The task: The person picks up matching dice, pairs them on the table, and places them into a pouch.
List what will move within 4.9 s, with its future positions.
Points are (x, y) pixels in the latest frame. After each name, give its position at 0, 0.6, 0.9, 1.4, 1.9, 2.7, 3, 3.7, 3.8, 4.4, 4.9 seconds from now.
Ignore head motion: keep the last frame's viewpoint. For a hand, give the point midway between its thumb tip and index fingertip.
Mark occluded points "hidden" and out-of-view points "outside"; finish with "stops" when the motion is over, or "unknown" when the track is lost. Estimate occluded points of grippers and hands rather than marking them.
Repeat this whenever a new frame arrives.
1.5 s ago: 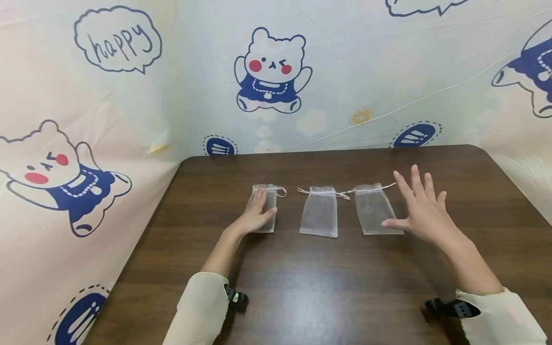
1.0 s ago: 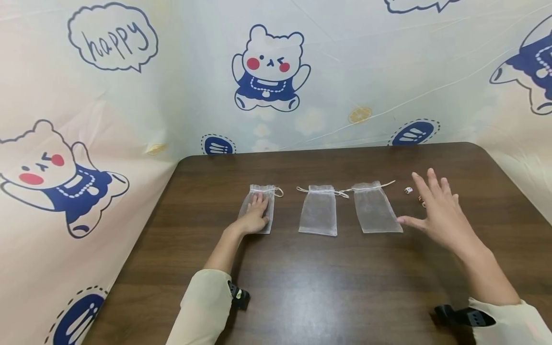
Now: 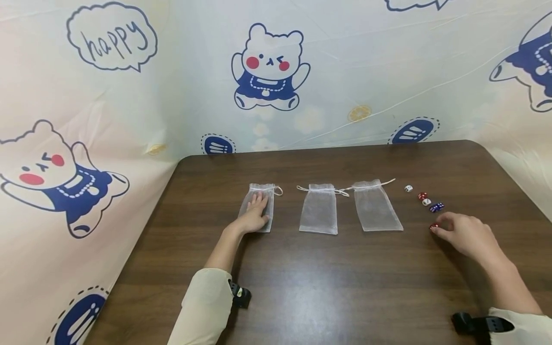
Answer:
red die: (434, 227) (424, 217) (406, 213) (361, 231) (347, 248) (349, 254) stops
right hand: (427, 228) (418, 220) (399, 217) (353, 233) (342, 250) (342, 255) (345, 238) (389, 194) (394, 191) (416, 188) (417, 196)

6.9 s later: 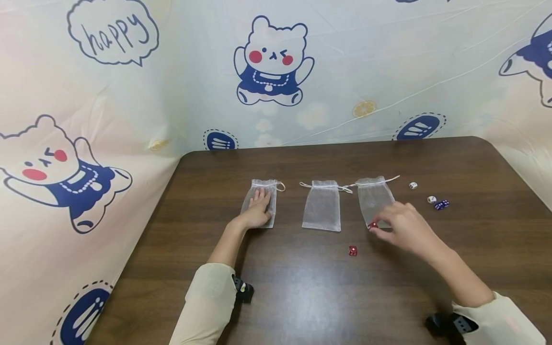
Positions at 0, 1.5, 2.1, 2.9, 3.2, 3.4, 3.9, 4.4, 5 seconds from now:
red die: (373, 226) (362, 248) stops
sheer white drawstring pouch: (262, 204) (262, 204) (262, 204) (262, 192) (275, 190) (290, 191) (320, 205) (334, 212) (353, 193)
left hand: (262, 202) (263, 202) (263, 202) (260, 190) (273, 188) (287, 191) (320, 208) (334, 222) (320, 204)
right hand: (366, 228) (354, 251) (360, 237) (358, 232) (349, 226) (343, 219) (340, 204) (343, 207) (363, 190)

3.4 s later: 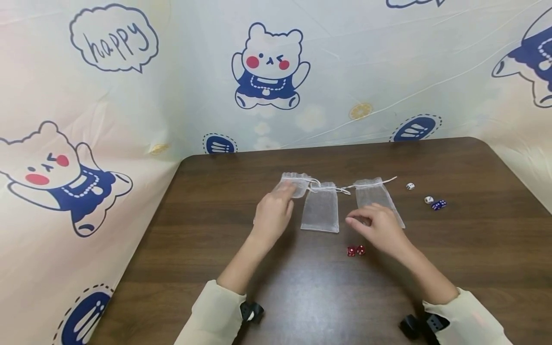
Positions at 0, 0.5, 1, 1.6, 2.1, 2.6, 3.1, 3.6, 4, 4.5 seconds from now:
sheer white drawstring pouch: (288, 193) (317, 206) (331, 213) (349, 194) (343, 204) (336, 217) (334, 216) (322, 213) stops
left hand: (285, 193) (317, 209) (331, 223) (317, 205) (312, 196) (316, 211) (314, 216) (306, 212) stops
right hand: (340, 219) (337, 205) (340, 207) (358, 191) (352, 206) (342, 218) (344, 214) (353, 230) (355, 248) (356, 251)

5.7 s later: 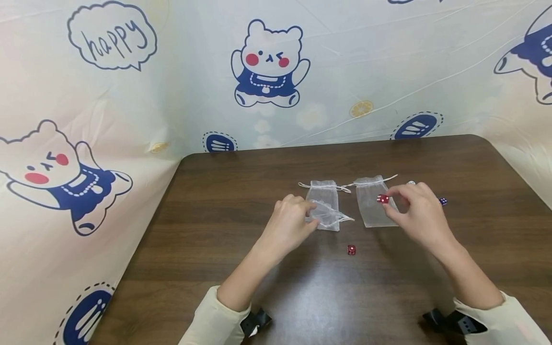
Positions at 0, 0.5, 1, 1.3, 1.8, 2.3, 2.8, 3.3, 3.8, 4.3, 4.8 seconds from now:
red die: (351, 250) (351, 250) (351, 250) (351, 250) (351, 250) (351, 250) (351, 251) (351, 247) (359, 222) (369, 204) (379, 193)
red die: (383, 199) (374, 190) (337, 209) (332, 214) hidden hidden hidden hidden hidden hidden hidden
right hand: (379, 202) (371, 192) (335, 210) (326, 213) (336, 208) (343, 221) (346, 249) (347, 248) (353, 225) (367, 206) (377, 194)

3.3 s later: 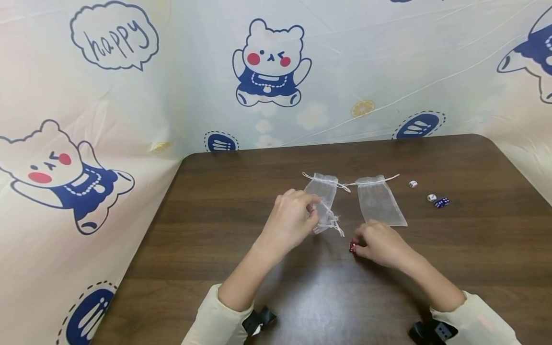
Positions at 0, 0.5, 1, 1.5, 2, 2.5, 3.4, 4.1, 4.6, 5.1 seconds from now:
red die: (353, 246) (360, 222) (371, 204) (381, 193) (392, 188) (375, 192) (353, 204) (339, 213) (333, 217) hidden
sheer white drawstring pouch: (324, 219) (324, 221) (325, 223) (325, 224) (328, 225) (330, 226) (333, 228) (335, 230) (332, 232) (331, 226)
left hand: (309, 207) (308, 209) (309, 210) (309, 211) (312, 212) (314, 214) (317, 215) (318, 216) (319, 216) (315, 214)
right hand: (348, 248) (354, 225) (368, 206) (378, 194) (391, 188) (375, 191) (351, 203) (336, 214) (330, 217) (339, 204)

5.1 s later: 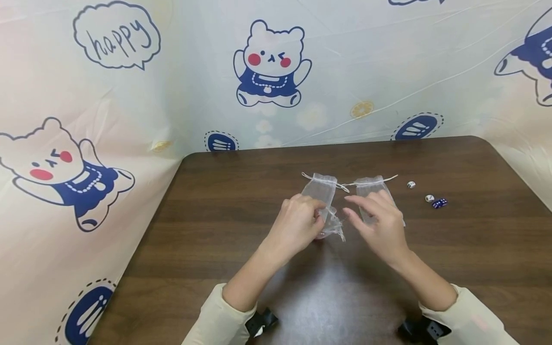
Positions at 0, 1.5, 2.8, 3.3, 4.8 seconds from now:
sheer white drawstring pouch: (329, 225) (326, 233) (323, 221) (329, 231) (348, 231)
left hand: (314, 213) (315, 214) (298, 200) (309, 211) (335, 219)
right hand: (338, 203) (342, 230) (368, 210) (366, 207) (347, 222)

